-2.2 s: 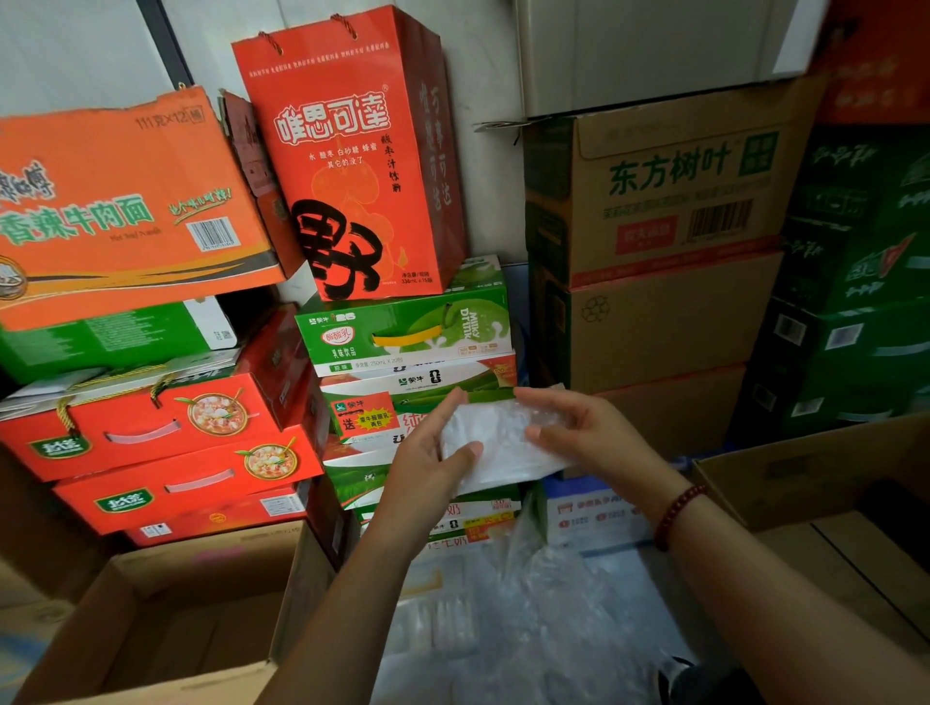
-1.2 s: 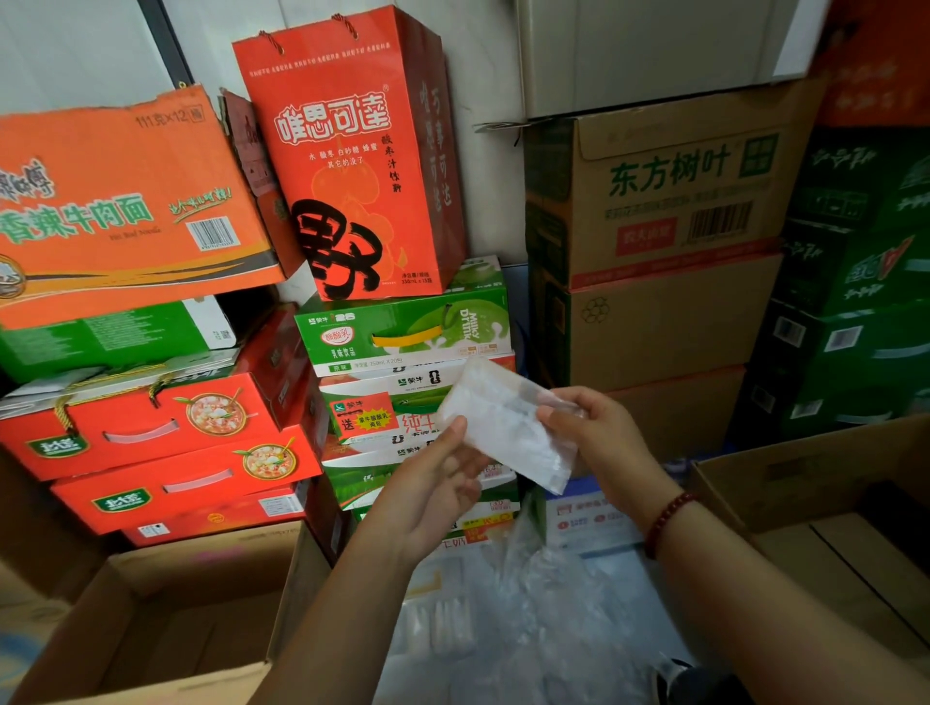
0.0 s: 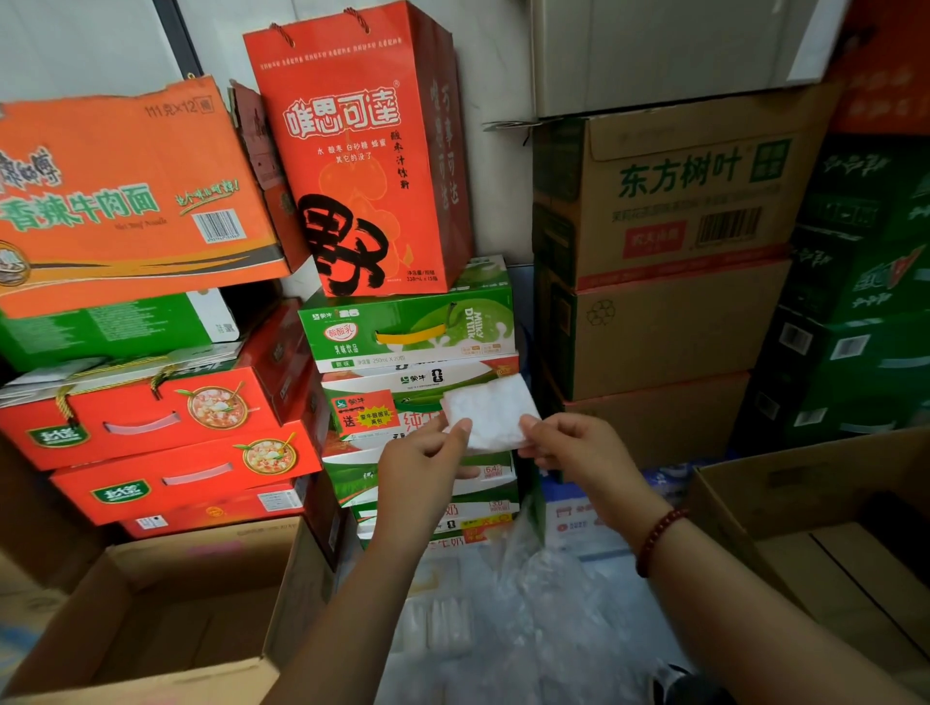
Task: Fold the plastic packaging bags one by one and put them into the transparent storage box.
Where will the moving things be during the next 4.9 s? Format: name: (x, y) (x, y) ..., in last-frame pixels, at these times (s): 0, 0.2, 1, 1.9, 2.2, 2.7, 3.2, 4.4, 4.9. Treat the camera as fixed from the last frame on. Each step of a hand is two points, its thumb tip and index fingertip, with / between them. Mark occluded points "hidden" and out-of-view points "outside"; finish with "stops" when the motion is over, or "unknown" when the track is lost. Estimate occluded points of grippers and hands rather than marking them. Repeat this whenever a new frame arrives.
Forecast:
translucent plastic bag: (491, 413) (494, 408) (503, 445) (492, 433) (495, 418) (500, 419) (492, 426) (493, 441) (494, 452)
left hand: (466, 421)/(483, 456) (469, 418)/(484, 461) (472, 442)/(476, 420) (487, 427)/(498, 431) (486, 424)/(496, 440) (491, 420)/(503, 439) (481, 416)/(499, 434) (483, 423)/(494, 413) (490, 426)/(503, 427)
right hand: (521, 417)/(523, 445) (528, 414)/(532, 436) (523, 411)/(524, 401) (513, 420)/(502, 436) (517, 416)/(509, 429) (520, 408)/(525, 431) (515, 413)/(523, 439) (504, 421)/(513, 425) (506, 422)/(502, 427)

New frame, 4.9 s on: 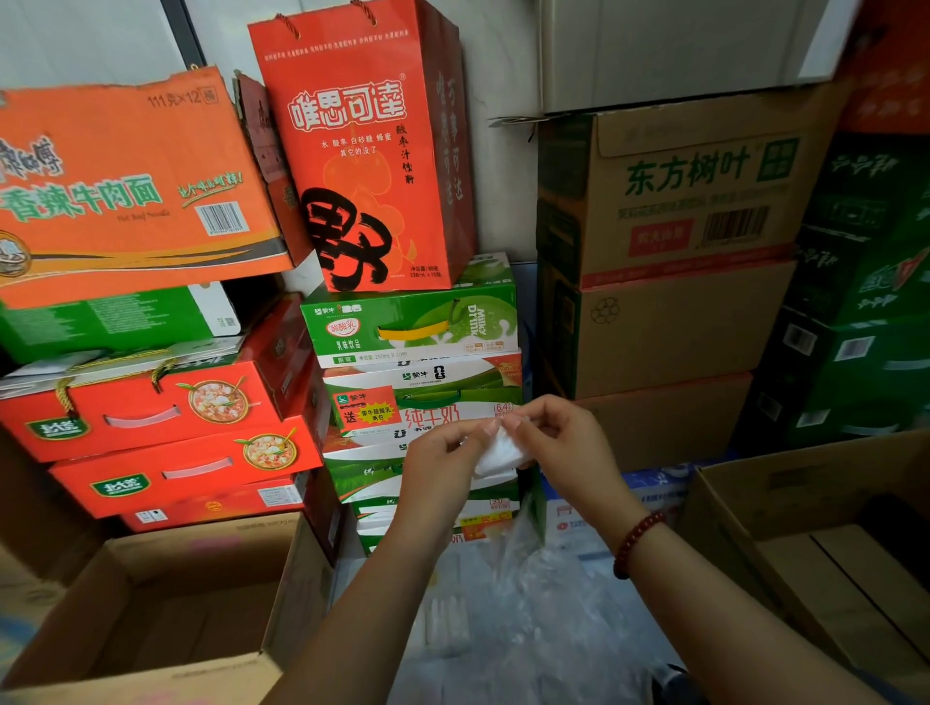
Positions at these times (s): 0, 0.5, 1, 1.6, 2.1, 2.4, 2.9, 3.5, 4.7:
translucent plastic bag: (498, 449) (451, 469) (399, 495) (384, 558) (382, 598) (379, 605) (380, 616) (394, 601) (407, 606)
left hand: (494, 423)/(507, 424) (459, 454)/(465, 451) (411, 497)/(411, 489) (384, 572)/(387, 566) (383, 618)/(380, 611) (395, 620)/(392, 615) (404, 625)/(399, 623) (418, 616)/(419, 606) (496, 621)/(497, 630)
right hand: (511, 419)/(506, 424) (473, 440)/(475, 450) (424, 484)/(421, 485) (408, 554)/(406, 545) (406, 593)/(400, 581) (402, 603)/(396, 592) (390, 603)/(392, 607) (438, 587)/(434, 589) (514, 604)/(520, 607)

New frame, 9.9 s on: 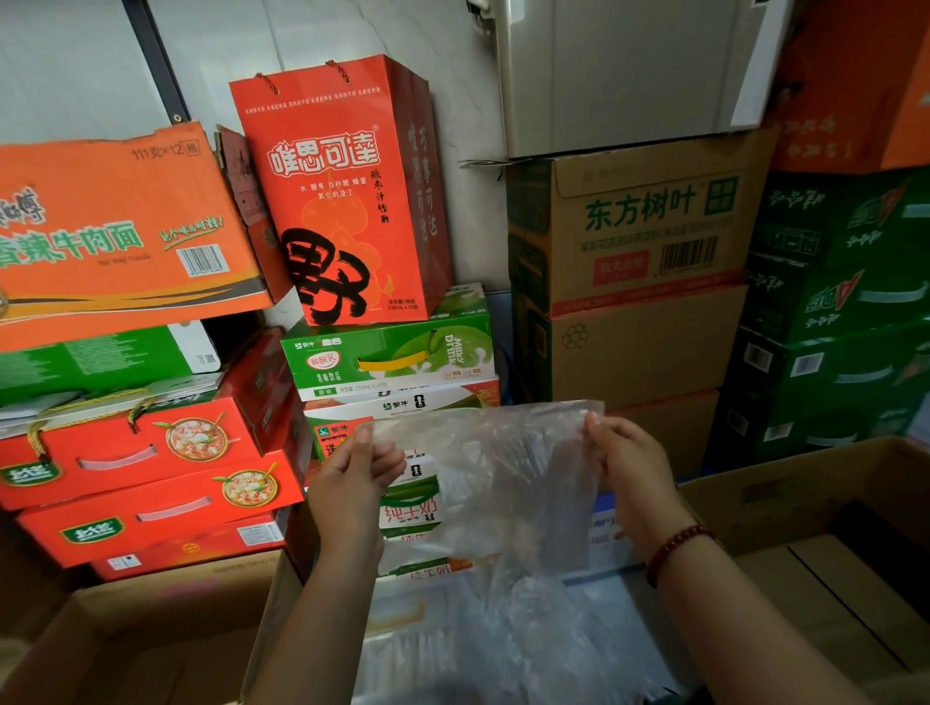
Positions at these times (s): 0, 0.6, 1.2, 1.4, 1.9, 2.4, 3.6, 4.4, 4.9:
translucent plastic bag: (491, 487) (492, 491) (500, 501) (518, 508) (524, 565) (481, 526) (459, 503) (433, 485) (436, 486)
left hand: (366, 428)/(377, 425) (357, 430)/(365, 429) (367, 441)/(375, 436) (393, 445)/(393, 434) (507, 492)/(511, 465) (418, 438)/(436, 451) (377, 424)/(385, 432) (329, 429)/(343, 439) (335, 421)/(353, 428)
right hand: (587, 415)/(574, 431) (591, 408)/(576, 419) (607, 396)/(590, 409) (596, 400)/(581, 414) (495, 460)/(485, 457) (519, 452)/(521, 462) (519, 494)/(519, 485) (560, 422)/(544, 443) (561, 422)/(545, 411)

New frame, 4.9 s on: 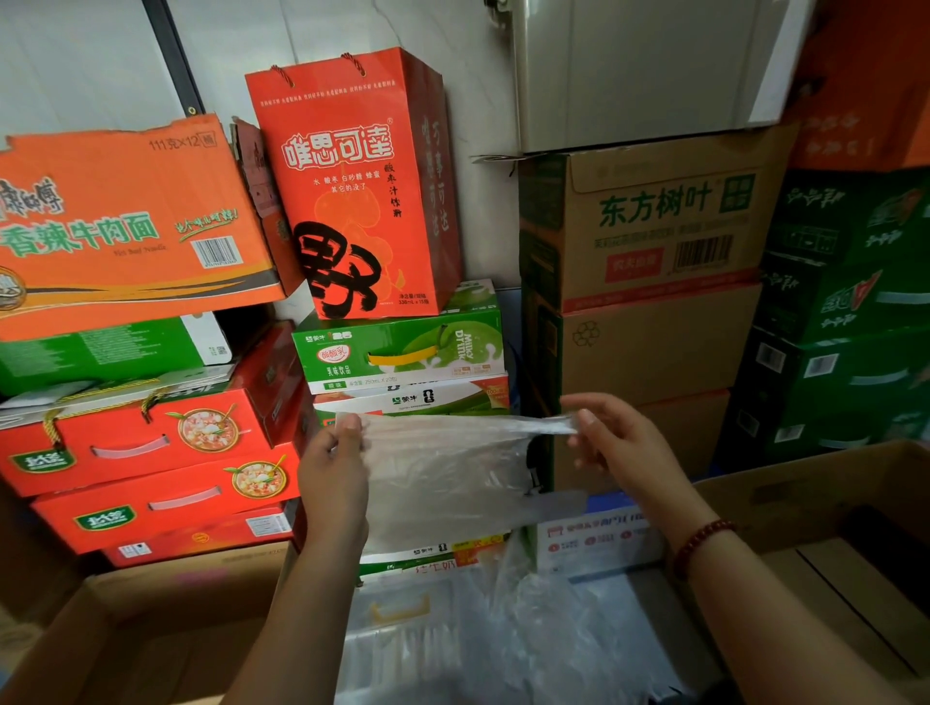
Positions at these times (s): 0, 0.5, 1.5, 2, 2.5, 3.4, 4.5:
translucent plastic bag: (448, 480) (445, 479) (452, 482) (458, 481) (451, 481) (451, 476) (478, 504)
left hand: (348, 413)/(366, 420) (341, 414)/(359, 425) (352, 417)/(364, 423) (357, 419)/(370, 427) (345, 416)/(359, 425) (347, 411)/(363, 419) (412, 415)/(431, 421)
right hand: (573, 418)/(557, 407) (563, 433)/(555, 448) (574, 439)/(559, 437) (578, 429)/(564, 415) (568, 428)/(553, 435) (562, 423)/(575, 453) (517, 454)/(531, 478)

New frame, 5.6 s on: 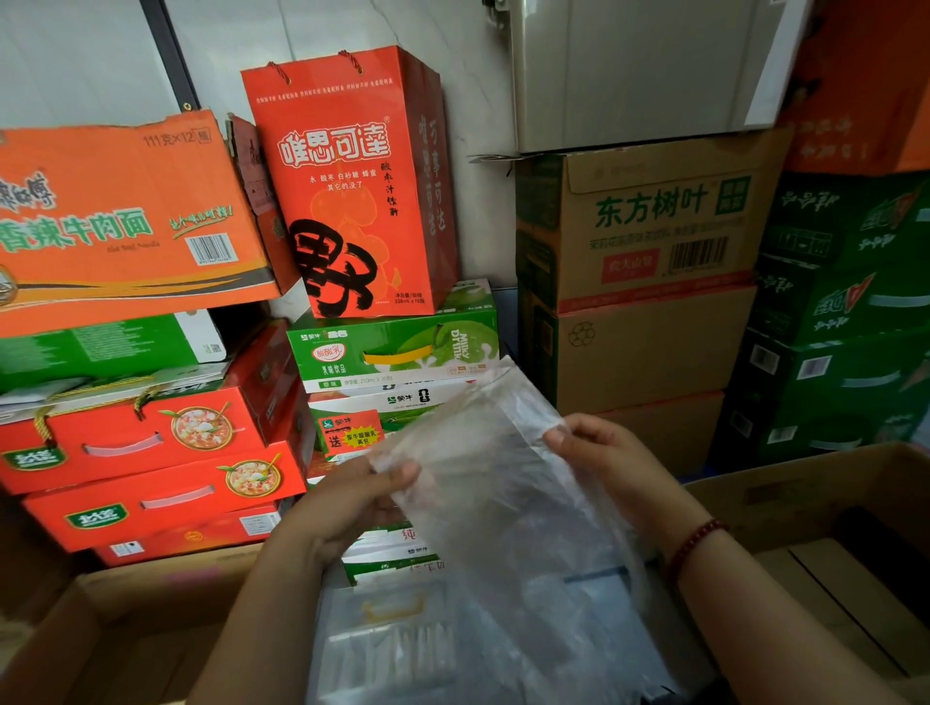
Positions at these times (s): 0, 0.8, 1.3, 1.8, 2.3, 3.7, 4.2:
translucent plastic bag: (501, 494) (491, 478) (488, 480) (491, 487) (494, 488) (496, 443) (505, 525)
left hand: (424, 454)/(433, 452) (420, 451)/(419, 420) (436, 464)/(437, 436) (422, 447)/(424, 460) (409, 423)/(414, 436) (422, 423)/(437, 446) (456, 458)/(472, 483)
right hand: (542, 439)/(538, 447) (557, 436)/(549, 402) (545, 458)/(531, 436) (551, 444)/(549, 457) (563, 416)/(558, 425) (567, 410)/(560, 434) (544, 439)/(549, 469)

